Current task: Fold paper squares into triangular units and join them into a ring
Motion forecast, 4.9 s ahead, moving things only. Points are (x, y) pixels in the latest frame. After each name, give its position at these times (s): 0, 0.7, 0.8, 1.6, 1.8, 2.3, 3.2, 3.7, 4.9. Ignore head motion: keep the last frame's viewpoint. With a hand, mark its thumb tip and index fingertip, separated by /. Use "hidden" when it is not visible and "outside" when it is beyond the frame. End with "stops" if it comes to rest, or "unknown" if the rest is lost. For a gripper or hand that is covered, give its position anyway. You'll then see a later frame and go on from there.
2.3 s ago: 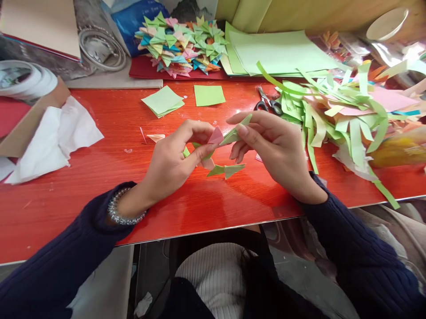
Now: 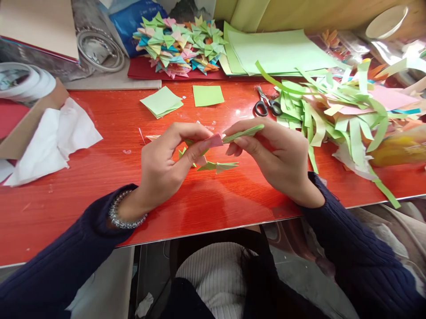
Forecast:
ring of joined paper triangles: (209, 159) (211, 150) (211, 150) (211, 151) (211, 152) (215, 155) (213, 172) (184, 143) (196, 132)
pale green folded paper unit: (242, 134) (251, 147) (249, 149) (251, 145) (249, 147) (244, 144) (225, 139) (179, 90) (170, 92)
left hand: (212, 147)/(213, 139) (211, 149)/(207, 146) (211, 150)/(207, 147) (208, 154)/(211, 150) (207, 154)/(211, 149) (211, 155)/(217, 140) (217, 149)/(215, 154) (174, 105)/(175, 115) (178, 112)/(169, 109)
right hand: (239, 138)/(223, 138) (240, 153)/(224, 154) (241, 152)/(223, 153) (241, 148)/(223, 154) (240, 146)/(221, 155) (237, 144)/(222, 147) (219, 141)/(225, 156) (225, 115)/(223, 121) (188, 163)/(191, 161)

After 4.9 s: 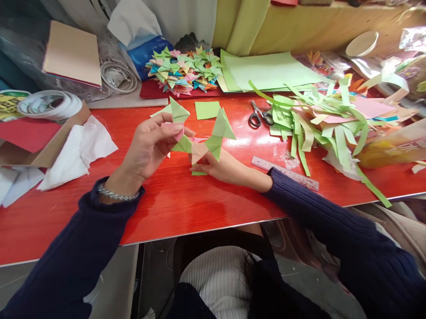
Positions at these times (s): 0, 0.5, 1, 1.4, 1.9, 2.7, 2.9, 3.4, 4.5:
ring of joined paper triangles: (198, 142) (215, 158) (217, 166) (217, 166) (216, 165) (219, 153) (217, 150) (210, 149) (208, 149)
pale green folded paper unit: (178, 112) (199, 134) (207, 142) (207, 141) (206, 141) (204, 145) (203, 146) stops
bright green folded paper unit: hidden (230, 121) (225, 123) (223, 123) (225, 125) (227, 134) (228, 134) (225, 143) (227, 149)
left hand: (184, 126)/(177, 124) (204, 146)/(202, 138) (211, 154)/(209, 146) (213, 154)/(210, 147) (211, 153)/(208, 146) (211, 148)/(205, 147) (209, 148)/(203, 147) (206, 149)/(202, 147) (204, 148)/(203, 146)
right hand: (192, 168)/(194, 166) (234, 113)/(227, 118) (225, 130)/(220, 128) (227, 124)/(221, 123) (220, 128)/(219, 134) (220, 139)/(220, 133) (223, 139)/(219, 137) (220, 146)/(213, 145) (223, 149)/(210, 153)

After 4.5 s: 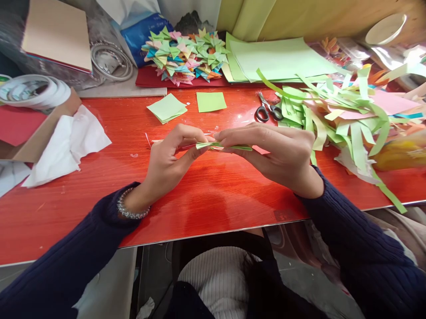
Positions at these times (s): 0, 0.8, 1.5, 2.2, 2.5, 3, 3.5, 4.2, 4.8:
ring of joined paper triangles: (212, 146) (224, 165) (221, 175) (214, 184) (212, 170) (210, 162) (215, 158) (220, 141) (222, 152)
pale green folded paper unit: (204, 145) (208, 141) (207, 151) (208, 157) (198, 145) (185, 139) (190, 142) stops
bright green folded paper unit: (234, 147) (229, 136) (221, 149) (224, 160) (213, 144) (201, 134) (206, 134) (202, 136) (203, 138)
pink folded paper unit: hidden (193, 133) (193, 133) (203, 124) (222, 130) (229, 121) (229, 124) (256, 96) (239, 128)
left hand: (207, 145)/(205, 143) (217, 146)/(216, 155) (220, 159)/(215, 164) (220, 162)/(212, 161) (213, 151)/(203, 143) (205, 136)/(199, 134) (206, 139)/(204, 133) (206, 145)/(200, 136) (212, 146)/(199, 139)
right hand: (229, 147)/(213, 151) (223, 136)/(222, 134) (215, 144)/(214, 135) (204, 125)/(210, 124) (225, 129)/(219, 127) (221, 126)/(221, 113) (221, 125)/(223, 126) (246, 102)/(248, 95) (229, 140)/(224, 131)

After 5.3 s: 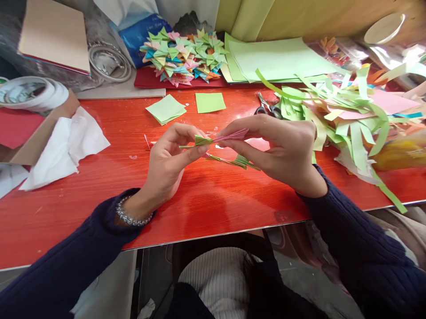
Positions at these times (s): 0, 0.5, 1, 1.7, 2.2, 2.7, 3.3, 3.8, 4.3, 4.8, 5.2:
ring of joined paper triangles: (220, 154) (222, 156) (223, 157) (226, 164) (224, 169) (212, 150) (214, 150) (215, 150) (215, 150) (216, 152) (221, 154)
pale green folded paper unit: (186, 147) (188, 146) (195, 152) (203, 158) (202, 164) (193, 156) (201, 156) (202, 155) (202, 155) (203, 157) (208, 165)
bright green folded paper unit: (202, 141) (203, 140) (204, 141) (208, 140) (208, 146) (192, 141) hidden hidden hidden hidden (206, 158)
pink folded paper unit: (234, 136) (232, 135) (230, 139) (229, 136) (225, 139) (203, 126) (202, 134) (202, 134) (203, 135) (204, 138) (207, 141)
left hand: (212, 149)/(199, 142) (212, 149)/(207, 140) (210, 147)/(211, 140) (212, 142)/(215, 148) (215, 149)/(218, 157) (201, 132)/(198, 129) (206, 141)/(205, 137) (206, 142)/(206, 138) (206, 142)/(206, 137) (208, 144)/(210, 140) (212, 148)/(215, 144)
right hand: (230, 139)/(220, 137) (228, 140)/(218, 135) (227, 138)/(218, 138) (220, 135)/(228, 155) (216, 140)/(223, 162) (222, 131)/(216, 137) (223, 136)/(215, 134) (222, 138)/(212, 139) (224, 136)/(213, 139) (223, 139)/(212, 141) (225, 142)/(217, 137)

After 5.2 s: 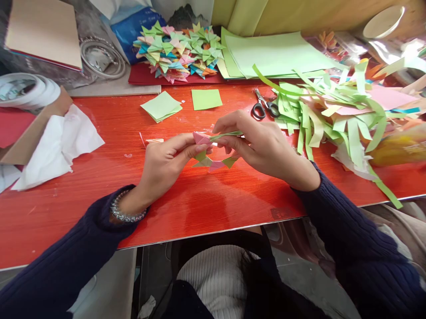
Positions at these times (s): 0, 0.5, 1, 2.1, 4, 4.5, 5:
ring of joined paper triangles: (216, 152) (218, 155) (219, 166) (208, 145) (222, 121) (201, 132) (208, 152)
pale green folded paper unit: (202, 162) (205, 167) (203, 179) (202, 164) (234, 104) (207, 113) (197, 134)
bright green folded paper unit: (200, 155) (203, 159) (200, 166) (190, 155) (239, 117) (218, 122) (211, 130)
pink folded paper unit: (201, 138) (204, 142) (204, 150) (189, 138) (238, 130) (219, 136) (222, 143)
left hand: (207, 146)/(210, 142) (209, 148)/(213, 148) (211, 152)/(212, 159) (201, 138)/(199, 144) unknown
right hand: (220, 139)/(212, 134) (217, 142)/(210, 125) (211, 147)/(216, 153) (213, 134)/(215, 136) (237, 107)/(239, 120) (221, 119)/(218, 126) (214, 132)/(217, 147)

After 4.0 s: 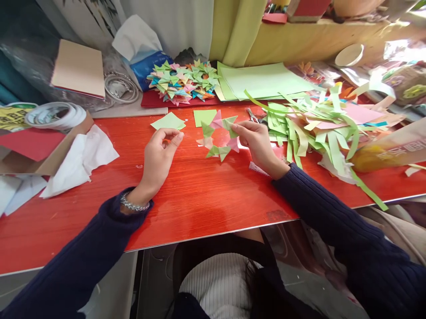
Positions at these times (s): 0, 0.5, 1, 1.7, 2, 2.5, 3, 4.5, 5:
ring of joined paper triangles: (220, 136) (202, 146) (209, 162) (210, 162) (212, 170) (211, 170) (212, 166) (207, 137) (176, 56)
pale green folded paper unit: (229, 123) (207, 130) (199, 148) (196, 159) (196, 169) (197, 179) (200, 177) (207, 154) hidden
bright green folded paper unit: (234, 133) (216, 138) (211, 144) (202, 146) (200, 157) (195, 167) (197, 166) (196, 150) hidden
pink folded paper unit: (233, 144) (217, 149) (220, 154) (213, 148) (211, 154) (201, 155) (202, 154) (190, 139) hidden
right hand: (231, 125)/(234, 135) (218, 135)/(217, 140) (213, 146)/(216, 157) (215, 143)/(216, 151) (211, 150)/(213, 156) (212, 151)/(214, 156) (209, 153)/(213, 158) (224, 131)/(224, 137) (194, 60)/(199, 62)

